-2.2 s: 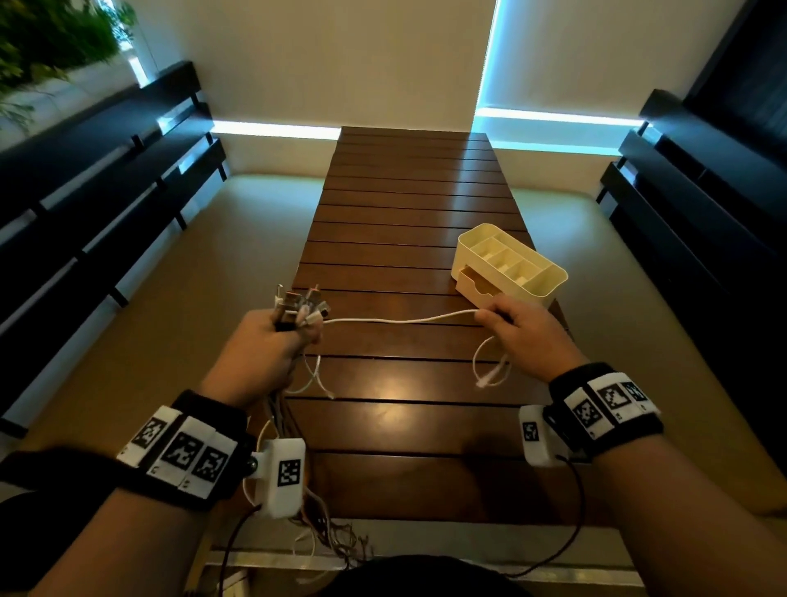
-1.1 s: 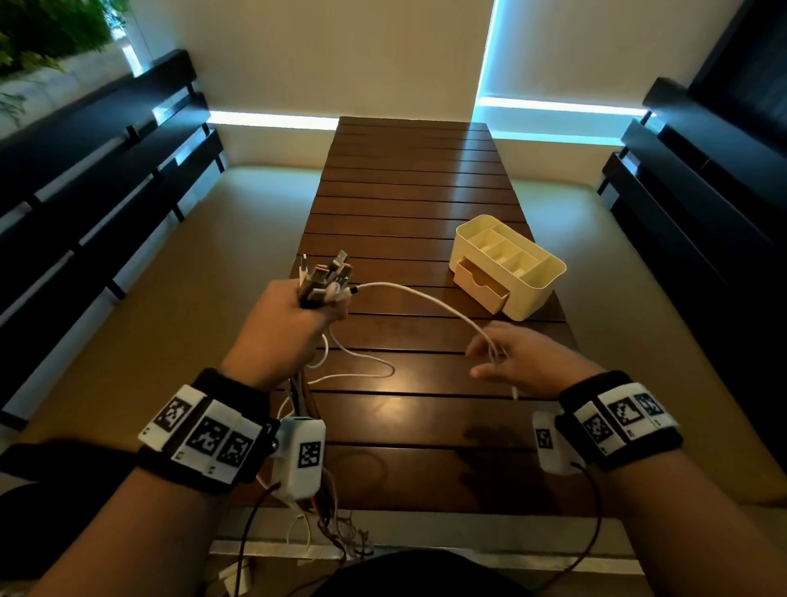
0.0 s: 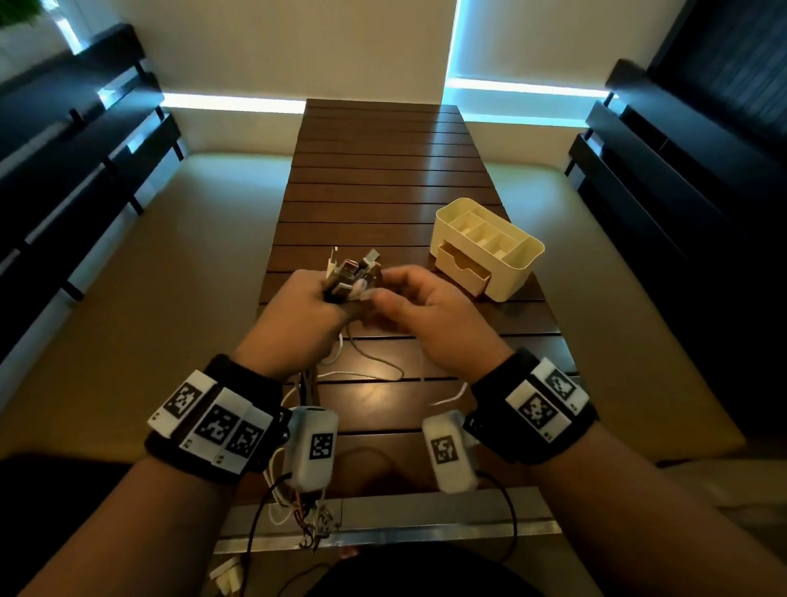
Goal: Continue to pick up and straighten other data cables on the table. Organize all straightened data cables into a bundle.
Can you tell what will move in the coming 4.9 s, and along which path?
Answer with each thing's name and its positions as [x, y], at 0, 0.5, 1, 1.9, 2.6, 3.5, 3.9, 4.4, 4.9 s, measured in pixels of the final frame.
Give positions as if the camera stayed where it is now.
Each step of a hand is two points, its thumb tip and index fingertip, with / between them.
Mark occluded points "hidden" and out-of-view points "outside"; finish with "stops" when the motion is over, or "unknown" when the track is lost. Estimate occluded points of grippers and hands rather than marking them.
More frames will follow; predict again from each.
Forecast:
bundle of data cables: [348, 283] [316, 276] [345, 294] [425, 370] [406, 380] [380, 327] [404, 365] [391, 368] [392, 269]
left hand: [370, 298]/[368, 315] [340, 284]/[346, 300] [371, 300]/[376, 323] [443, 289]/[447, 312] [413, 289]/[411, 311] [340, 174]/[349, 208] [405, 247]/[408, 271] [411, 264]/[406, 296] [439, 279]/[425, 294]
right hand: [379, 294]/[370, 277] [399, 424]/[397, 437] [419, 479]/[415, 444] [401, 432]/[390, 359] [394, 455]/[424, 462] [418, 458]/[427, 460] [410, 399]/[396, 368] [451, 325]/[419, 285] [425, 249]/[385, 213]

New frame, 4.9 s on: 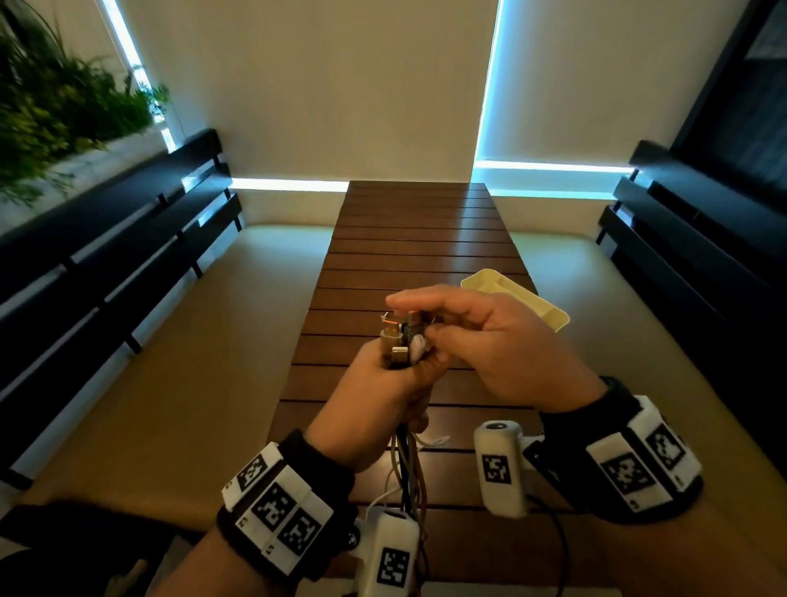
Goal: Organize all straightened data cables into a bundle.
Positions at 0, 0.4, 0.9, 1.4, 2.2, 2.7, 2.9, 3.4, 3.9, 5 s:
bundle of data cables: [403, 345] [397, 347] [402, 341] [395, 349] [410, 351] [395, 333] [396, 332] [397, 338] [384, 330] [381, 375]
left hand: [447, 355]/[432, 369] [443, 373]/[437, 378] [453, 347]/[444, 360] [449, 377]/[455, 370] [459, 372]/[446, 386] [441, 349]/[431, 347] [438, 343]/[436, 341] [443, 356]/[432, 355] [431, 367]/[422, 342] [398, 315]/[399, 327]
right hand: [434, 327]/[398, 296] [409, 327]/[383, 296] [442, 315]/[423, 275] [407, 345]/[391, 322] [405, 319]/[396, 323] [442, 299]/[431, 282] [441, 337]/[433, 322] [427, 323]/[417, 300] [396, 352]/[390, 340] [369, 406]/[380, 427]

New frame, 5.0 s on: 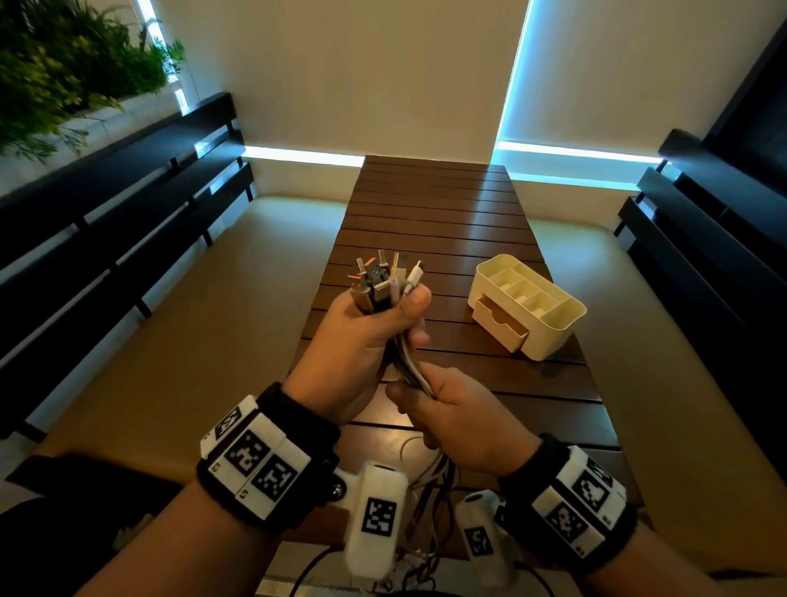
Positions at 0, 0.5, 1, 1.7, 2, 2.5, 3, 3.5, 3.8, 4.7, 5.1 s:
bundle of data cables: [402, 354] [407, 367] [425, 326] [417, 308] [397, 358] [386, 341] [381, 346] [388, 340] [426, 344] [427, 339] [402, 276]
left hand: [424, 294]/[424, 307] [440, 316]/[428, 328] [480, 341]/[462, 358] [477, 319]/[455, 344] [413, 255]/[402, 270] [366, 231]/[361, 255] [353, 223]/[341, 256] [333, 230]/[322, 258] [403, 289]/[393, 306] [454, 332]/[469, 326] [368, 206]/[366, 226]
right hand: [387, 385]/[396, 406] [387, 409]/[400, 436] [466, 310]/[432, 263] [474, 322]/[434, 255] [383, 408]/[384, 400] [390, 384]/[403, 395] [383, 373]/[394, 387] [435, 363]/[438, 367] [468, 296]/[457, 292] [443, 302]/[442, 297] [405, 416]/[402, 411]

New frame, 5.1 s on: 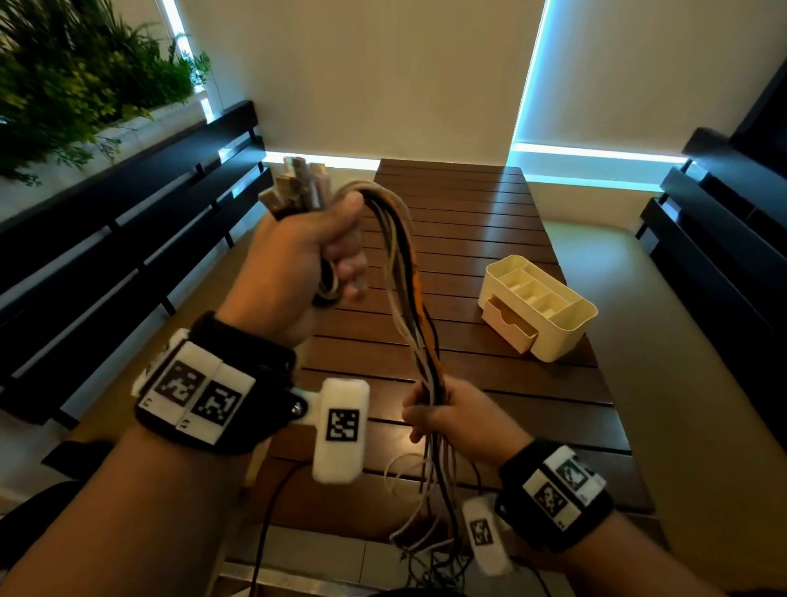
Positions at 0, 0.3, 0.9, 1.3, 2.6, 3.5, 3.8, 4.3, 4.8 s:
bundle of data cables: [401, 271] [377, 254] [345, 95] [371, 296] [363, 340] [378, 327] [389, 330] [402, 322] [407, 326]
left hand: [365, 203]/[362, 222] [301, 217]/[291, 236] [290, 201]/[284, 225] [336, 287]/[322, 303] [374, 366]/[353, 376] [350, 305]/[350, 326] [383, 301]/[407, 302] [396, 293]/[414, 281] [410, 299]/[427, 277]
right hand: [405, 408]/[403, 403] [436, 345]/[428, 345] [444, 53]/[450, 73] [432, 336]/[446, 280] [361, 336]/[366, 290] [407, 306]/[398, 329] [433, 280]/[410, 312] [430, 275]/[400, 298] [421, 286]/[411, 321]

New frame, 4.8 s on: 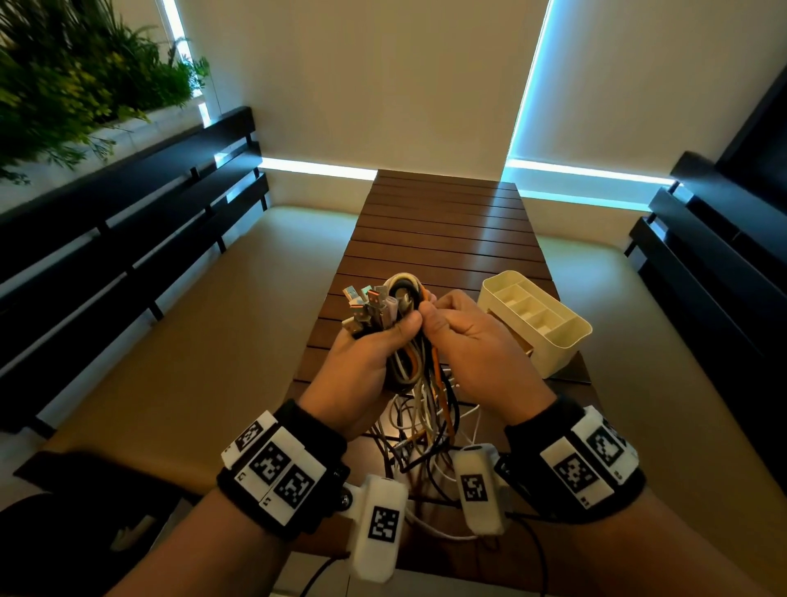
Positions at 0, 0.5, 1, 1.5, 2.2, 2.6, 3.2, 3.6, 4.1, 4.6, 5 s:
bundle of data cables: [409, 345] [414, 341] [379, 313] [351, 337] [365, 343] [356, 337] [348, 337] [359, 340] [367, 329] [332, 340] [364, 362]
left hand: [414, 318]/[431, 295] [426, 313]/[433, 299] [385, 261]/[396, 249] [334, 278]/[340, 276] [364, 319]/[372, 313] [356, 312]/[364, 309] [360, 298]/[364, 296] [377, 313]/[367, 318] [383, 281]/[381, 279] [329, 279]/[329, 287] [368, 325]/[368, 329]
right hand: [425, 305]/[413, 340] [421, 299]/[460, 346] [393, 390]/[393, 386] [400, 381]/[413, 324] [397, 338]/[437, 267] [399, 280]/[430, 235] [366, 399]/[355, 384] [368, 418]/[364, 400] [356, 389]/[361, 390] [395, 378]/[392, 365] [424, 339]/[411, 325]

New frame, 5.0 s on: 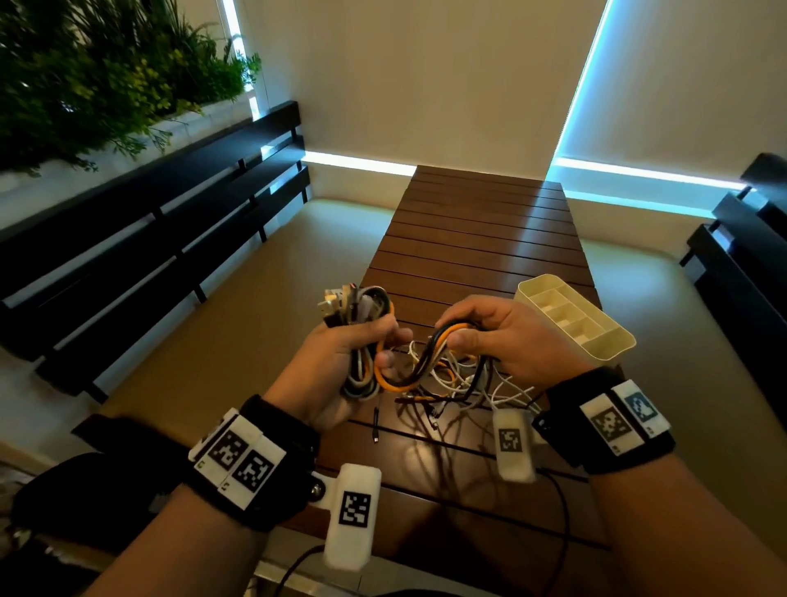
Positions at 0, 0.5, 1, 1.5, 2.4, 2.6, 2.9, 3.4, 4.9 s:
bundle of data cables: [387, 357] [414, 362] [411, 366] [394, 346] [382, 332] [382, 334] [391, 338] [395, 329] [406, 305]
left hand: [394, 320]/[394, 325] [434, 366]/[446, 348] [444, 373]/[450, 354] [405, 326]/[417, 321] [394, 308]/[398, 302] [400, 313]/[400, 301] [397, 316]/[401, 321] [412, 328]/[408, 316] [432, 314]/[437, 283]
right hand: [450, 339]/[438, 324] [447, 339]/[451, 313] [425, 340]/[436, 318] [402, 339]/[405, 327] [406, 337]/[397, 317] [402, 346]/[397, 337] [419, 323]/[416, 311] [426, 331]/[413, 326] [427, 271]/[397, 290]

